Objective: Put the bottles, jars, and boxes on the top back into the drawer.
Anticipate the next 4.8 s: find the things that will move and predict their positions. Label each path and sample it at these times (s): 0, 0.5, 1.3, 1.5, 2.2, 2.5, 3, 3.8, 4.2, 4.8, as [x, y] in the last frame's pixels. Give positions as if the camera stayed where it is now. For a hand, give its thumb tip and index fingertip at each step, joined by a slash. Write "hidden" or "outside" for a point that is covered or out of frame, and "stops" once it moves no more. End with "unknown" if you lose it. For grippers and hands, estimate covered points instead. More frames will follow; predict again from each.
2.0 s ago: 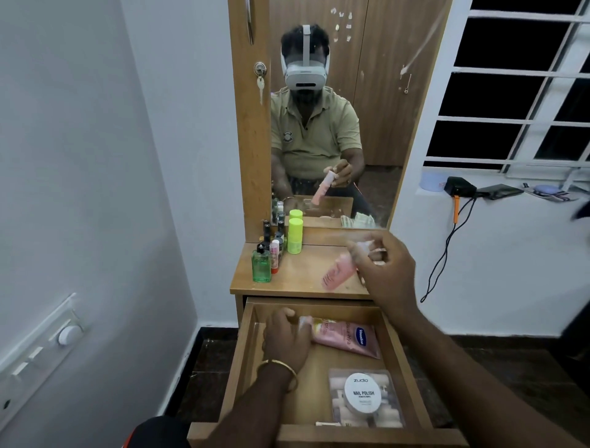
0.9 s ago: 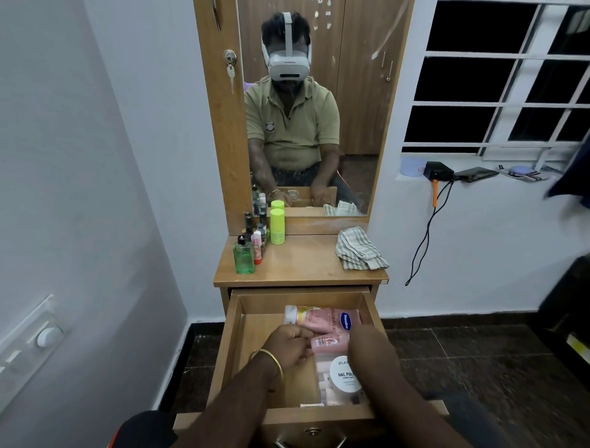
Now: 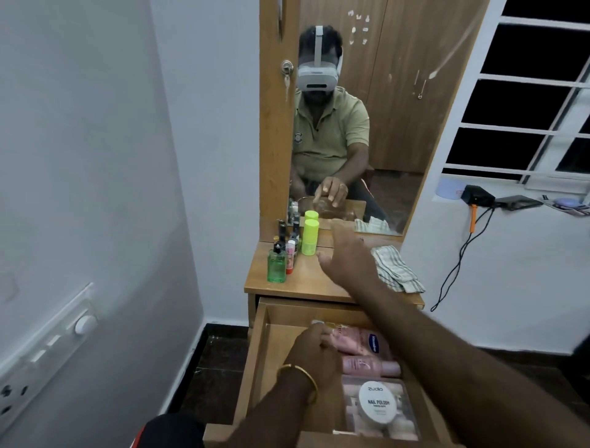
neon yellow-green bottle: [310, 237] [308, 237] [347, 319] [343, 371] [338, 403] stops
clear green bottle with black cap: [277, 265] [277, 265] [277, 265] [277, 265] [277, 265] [277, 265] [277, 265] [275, 271] [291, 289] [315, 360]
left hand: [330, 350]/[338, 344] [331, 346]/[339, 329] [310, 312]/[319, 323] [316, 315]/[326, 348] [330, 341]/[328, 387] [327, 347]/[326, 391] [318, 339]/[310, 351] [323, 339]/[319, 345] [322, 336]/[316, 339] [307, 331]/[306, 348]
right hand: [319, 253]/[330, 223] [305, 249]/[314, 225] [345, 297]/[353, 285] [333, 350]/[337, 342] [329, 382]/[330, 374] [326, 387]/[328, 382] [337, 331]/[337, 322] [273, 267]/[275, 251] [297, 281]/[301, 270] [317, 340]/[318, 330]

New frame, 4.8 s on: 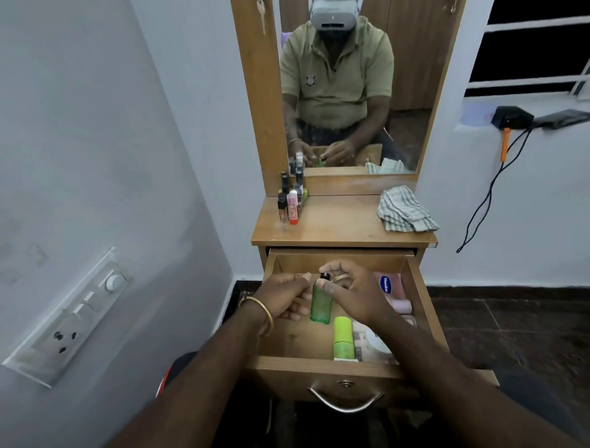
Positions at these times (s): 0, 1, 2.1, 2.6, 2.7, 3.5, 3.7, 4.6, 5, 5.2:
clear green bottle with black cap: [322, 301] [323, 338] [324, 346] stops
lip balm tube with red cap: [293, 207] [293, 207] [293, 207] [293, 207] [293, 208] [326, 296] [329, 304] stops
dark nail polish with white cap: hidden hidden hidden hidden hidden [293, 202] [293, 202] [293, 202] [297, 216] [307, 227]
left hand: [311, 275]/[311, 291] [317, 315]/[316, 316] [310, 325]/[313, 328] [314, 322]/[315, 306] [314, 320]/[314, 303] [310, 312]/[316, 301] [313, 318]/[319, 307] [321, 308]/[321, 294] [321, 299]/[320, 283] [301, 264]/[302, 258]
right hand: [321, 283]/[321, 273] [322, 316]/[320, 308] [325, 299]/[325, 295] [287, 205]/[288, 182] [288, 206]/[288, 190] [335, 302]/[336, 295] [338, 303]/[339, 298] [292, 209]/[294, 177] [300, 221]/[302, 210] [311, 233]/[315, 225]

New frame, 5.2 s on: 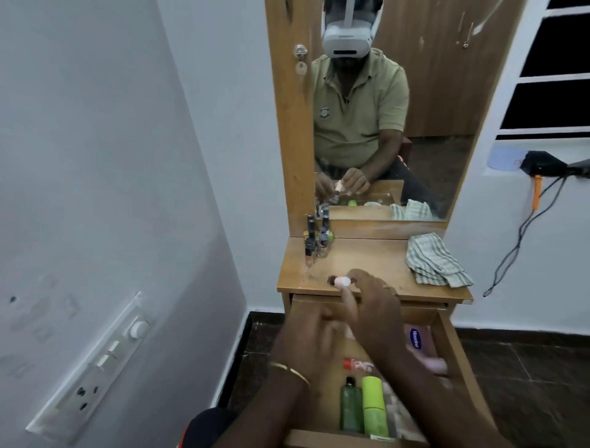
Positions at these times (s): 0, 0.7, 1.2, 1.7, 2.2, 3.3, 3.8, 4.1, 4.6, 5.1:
dark nail polish with white cap: [338, 281] [366, 316] [328, 355] [314, 409] [311, 415] [304, 416] stops
peach nail polish with black cap: [310, 253] [312, 248] [302, 352] hidden hidden [293, 416] stops
nude nail polish with black cap: hidden hidden [312, 250] [312, 250] [312, 250] [312, 250] [312, 249] [310, 253] [305, 316] [299, 390]
glitter nail polish with black cap: [324, 246] [324, 246] [324, 246] [324, 246] [324, 246] [324, 246] [321, 247] [320, 251] [342, 308] [317, 388]
left hand: [333, 322]/[334, 314] [302, 265]/[309, 249] [303, 353]/[308, 349] [297, 410]/[293, 384] [303, 412]/[294, 390] [312, 275]/[311, 262] [315, 252]/[308, 239] [316, 248]/[310, 244] [312, 318]/[315, 309] [300, 387]/[312, 387]
right hand: [344, 288]/[347, 280] [369, 321]/[373, 320] [329, 358]/[334, 355] [311, 426]/[319, 413] [310, 426]/[312, 414] [334, 274]/[338, 249] [329, 256]/[322, 228] [327, 257]/[323, 246] [340, 318]/[340, 305] [320, 393]/[312, 385]

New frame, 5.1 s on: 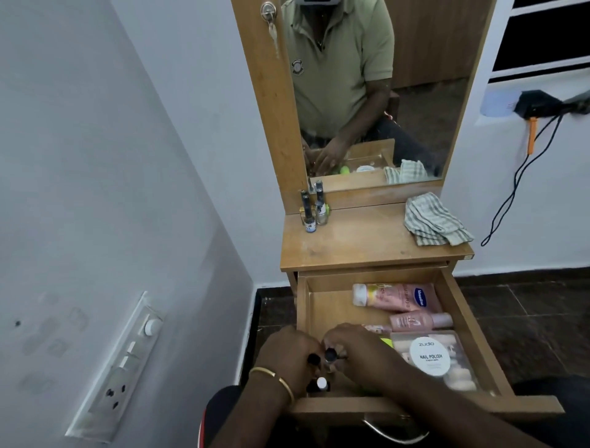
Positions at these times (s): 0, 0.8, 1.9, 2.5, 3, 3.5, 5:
glitter nail polish with black cap: [331, 357] [328, 370] hidden [327, 370] stops
pale lavender nail polish with black cap: [310, 222] [310, 222] [307, 211] [315, 262] [315, 347] [316, 354] hidden
clear nail polish with black cap: [322, 215] [322, 215] [320, 211] [342, 259] [334, 344] [329, 355] hidden
left hand: [315, 360]/[326, 358] [315, 349]/[325, 342] [312, 220]/[306, 201] [311, 263]/[313, 255] [308, 345]/[312, 341] [302, 352]/[310, 343] [284, 223]/[276, 230]
right hand: [334, 362]/[326, 356] [336, 371]/[321, 348] [320, 217]/[320, 208] [339, 271]/[341, 237] [339, 350]/[316, 314] [339, 359]/[313, 323] [306, 211]/[305, 205]

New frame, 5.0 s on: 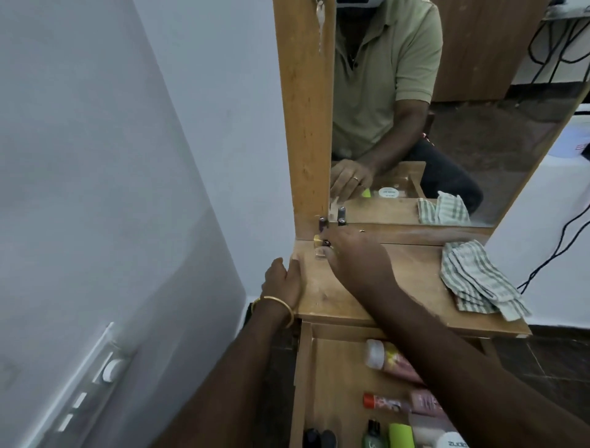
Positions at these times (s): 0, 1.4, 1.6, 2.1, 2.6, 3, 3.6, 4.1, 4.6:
square beige nail polish: [323, 248] [316, 423] stops
square lime green nail polish: [341, 239] [341, 239] [341, 239] [339, 251] [328, 390] [316, 404] stops
square yellow nail polish: [320, 236] [320, 236] [320, 236] [320, 236] [320, 236] [320, 236] [320, 236] [320, 243] [337, 363]
left hand: [294, 254]/[283, 257] [294, 258]/[284, 268] [295, 259]/[285, 270] [293, 258]/[285, 269] [288, 257]/[285, 268] [290, 257]/[286, 268] [290, 257]/[287, 269] [289, 256]/[287, 269] [283, 275]/[277, 281]
right hand: [325, 247]/[323, 238] [324, 331]/[325, 324] [334, 252]/[343, 217] [342, 246]/[339, 239] [327, 387]/[322, 387] [316, 404]/[312, 410] [327, 269]/[331, 248] [319, 247]/[322, 237] [339, 359]/[338, 356]

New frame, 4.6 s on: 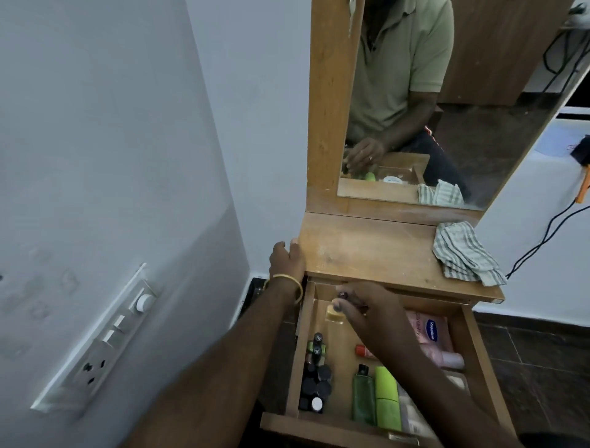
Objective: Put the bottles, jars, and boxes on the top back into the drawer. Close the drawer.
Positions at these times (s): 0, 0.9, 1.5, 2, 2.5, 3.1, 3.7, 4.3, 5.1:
square yellow nail polish: [336, 310] [318, 326] [319, 328] [320, 330] [320, 330] [320, 330] hidden hidden hidden
round white-lidded nail polish remover jar: [436, 397] [436, 397] [436, 397] [436, 397] [436, 397] [440, 399] [485, 439] [485, 439] hidden
wooden drawer with metal handle: [392, 365] [392, 365] [392, 365] [392, 365] [392, 365] [392, 365] [404, 379] [399, 333] [387, 307]
left hand: [294, 237]/[287, 245] [299, 269]/[307, 291] [379, 299]/[381, 298] [386, 355]/[386, 346] [381, 358]/[386, 358] [392, 364]/[391, 342] outside/[382, 327] [368, 382]/[363, 271] [371, 289]/[363, 228]
right hand: [339, 304]/[339, 301] [315, 317]/[320, 338] [386, 318]/[379, 301] [446, 359]/[437, 339] [427, 376]/[423, 348] [431, 423]/[435, 399] outside/[435, 386] [449, 400]/[462, 294] [421, 304]/[430, 251]

